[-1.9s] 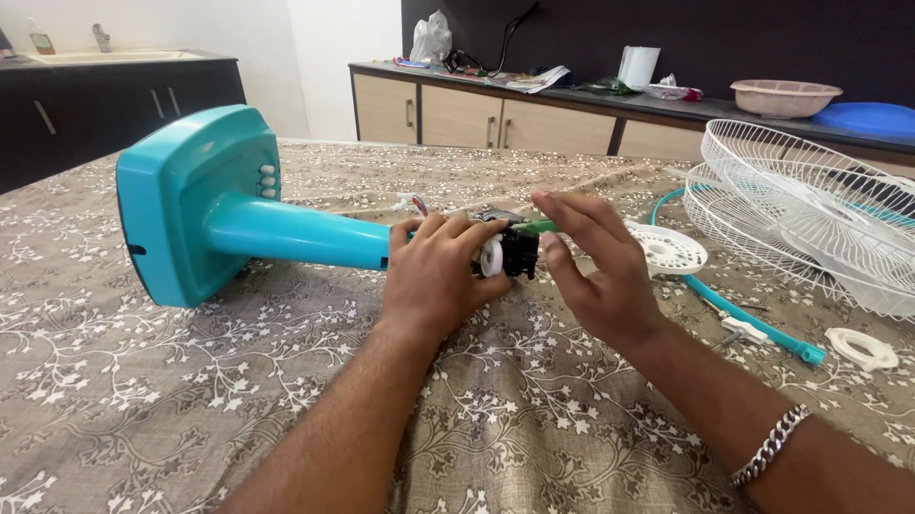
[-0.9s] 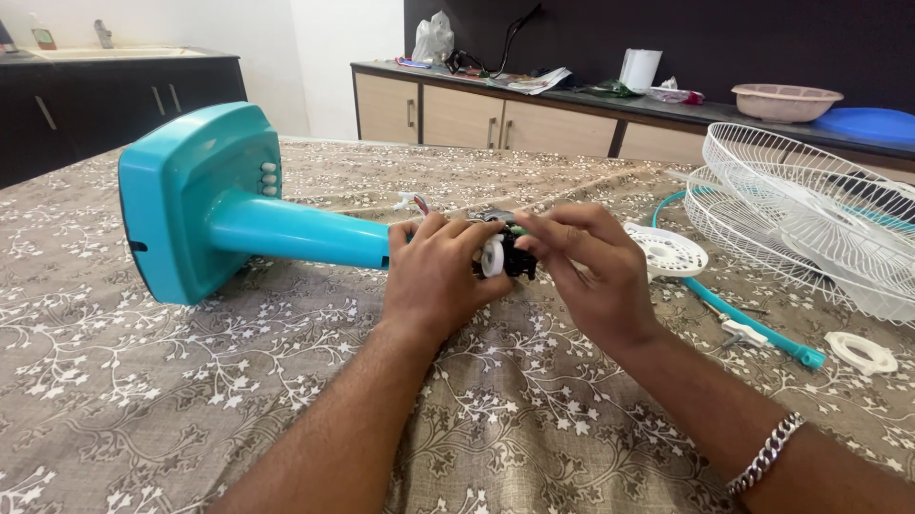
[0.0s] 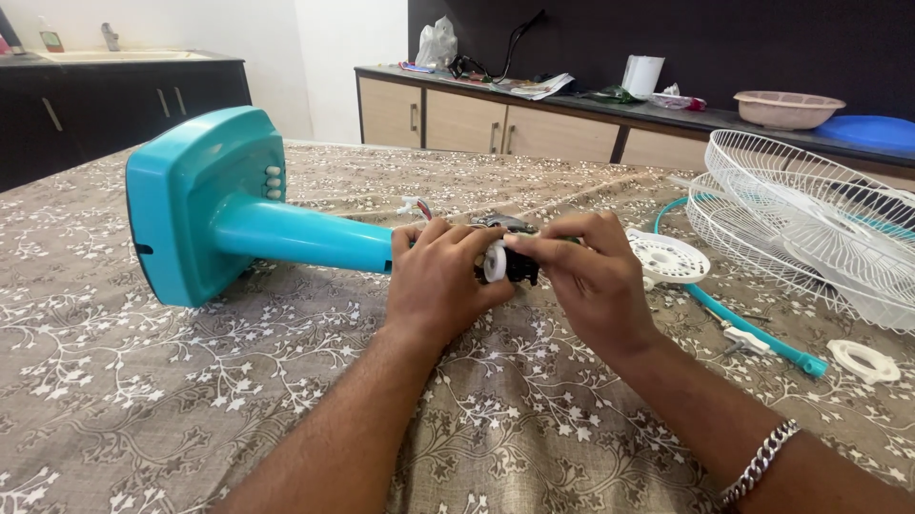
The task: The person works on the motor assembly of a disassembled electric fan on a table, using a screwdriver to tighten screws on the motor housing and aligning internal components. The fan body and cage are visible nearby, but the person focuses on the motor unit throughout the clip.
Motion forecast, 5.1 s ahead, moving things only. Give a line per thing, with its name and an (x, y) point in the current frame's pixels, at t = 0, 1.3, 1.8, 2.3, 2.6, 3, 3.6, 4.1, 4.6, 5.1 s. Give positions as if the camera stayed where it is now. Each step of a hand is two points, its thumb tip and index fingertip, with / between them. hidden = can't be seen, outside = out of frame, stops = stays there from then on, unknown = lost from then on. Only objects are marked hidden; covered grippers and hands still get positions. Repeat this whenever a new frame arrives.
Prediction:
right hand: (533, 254)/(514, 236) (528, 259)/(510, 225) (526, 270)/(519, 223) (538, 272)/(523, 227) (529, 267)/(523, 220) (532, 266)/(507, 246) (532, 273)/(534, 255) (532, 273)/(517, 232) (539, 265)/(530, 217) (537, 263)/(521, 219)

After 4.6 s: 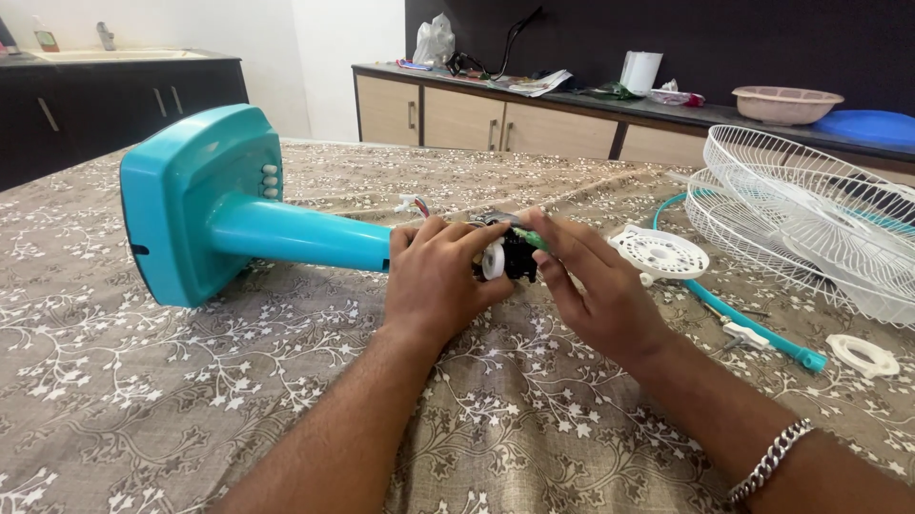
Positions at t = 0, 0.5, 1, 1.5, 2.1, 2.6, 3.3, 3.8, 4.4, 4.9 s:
left hand: (508, 289)/(501, 227) (510, 288)/(497, 230) (508, 288)/(499, 231) (512, 290)/(500, 232) (510, 290)/(497, 233) (508, 287)/(494, 239) (507, 286)/(493, 238) (507, 288)/(496, 235) (508, 288)/(491, 241) (501, 288)/(487, 242)
right hand: (538, 262)/(530, 214) (537, 260)/(521, 216) (528, 258)/(524, 212) (546, 248)/(541, 203) (528, 255)/(532, 207) (541, 245)/(543, 195) (526, 252)/(518, 210) (526, 244)/(512, 208) (525, 246)/(528, 207) (520, 262)/(505, 231)

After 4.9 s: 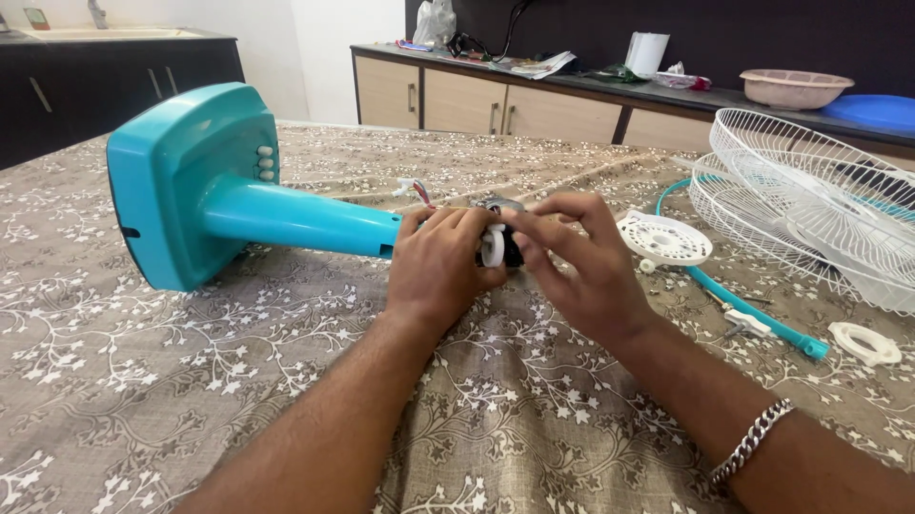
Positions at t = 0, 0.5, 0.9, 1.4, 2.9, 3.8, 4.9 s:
green screwdriver: (538, 218) (537, 220) (526, 219) (535, 241) hidden (537, 214) (589, 255)
left hand: (502, 273)/(488, 224) (509, 277)/(493, 223) (508, 273)/(492, 224) (506, 270)/(489, 225) (508, 272)/(491, 224) (508, 279)/(491, 223) (426, 163)/(422, 195)
right hand: (522, 245)/(508, 212) (542, 233)/(530, 186) (533, 240)/(524, 204) (514, 252)/(511, 210) (523, 239)/(512, 225) (533, 227)/(547, 207) (575, 261)/(574, 242)

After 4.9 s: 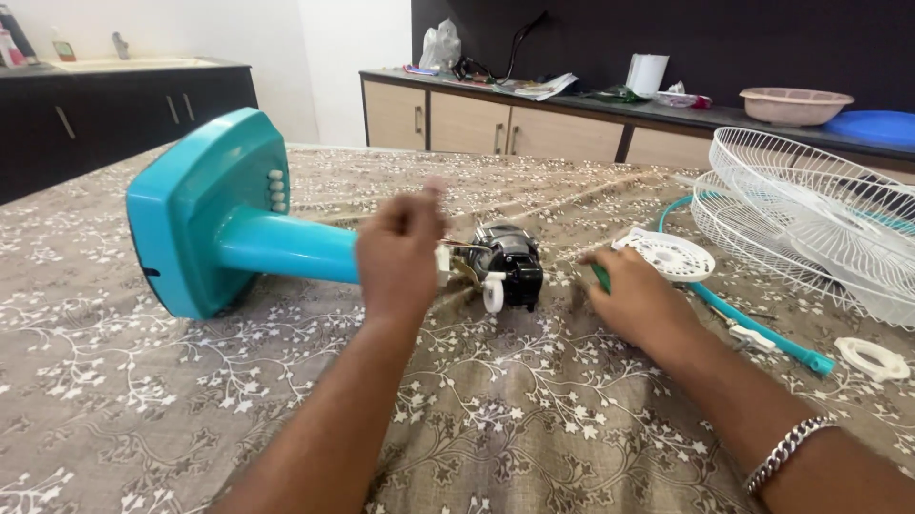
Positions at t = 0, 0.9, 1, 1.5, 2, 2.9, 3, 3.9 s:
teal fan base and stand: (246, 228) (262, 226) (261, 214) (274, 196) (293, 190) (308, 203) (309, 205) (310, 213)
fan motor assembly: (508, 264) (515, 263) (518, 263) (550, 250) (558, 268) (566, 273) stops
left hand: (442, 189)/(437, 219) (402, 237)/(406, 253) (404, 237)/(410, 248) (426, 223)/(437, 226) (442, 243)/(450, 241) (443, 244)/(457, 259) (445, 245)/(457, 260) (448, 256)/(456, 269)
right hand: (587, 282)/(586, 263) (492, 266)/(523, 228) (487, 287)/(523, 220) (526, 268)/(561, 193) (540, 288)/(559, 218) (548, 286)/(566, 214) (551, 290)/(566, 217) (548, 278)/(570, 226)

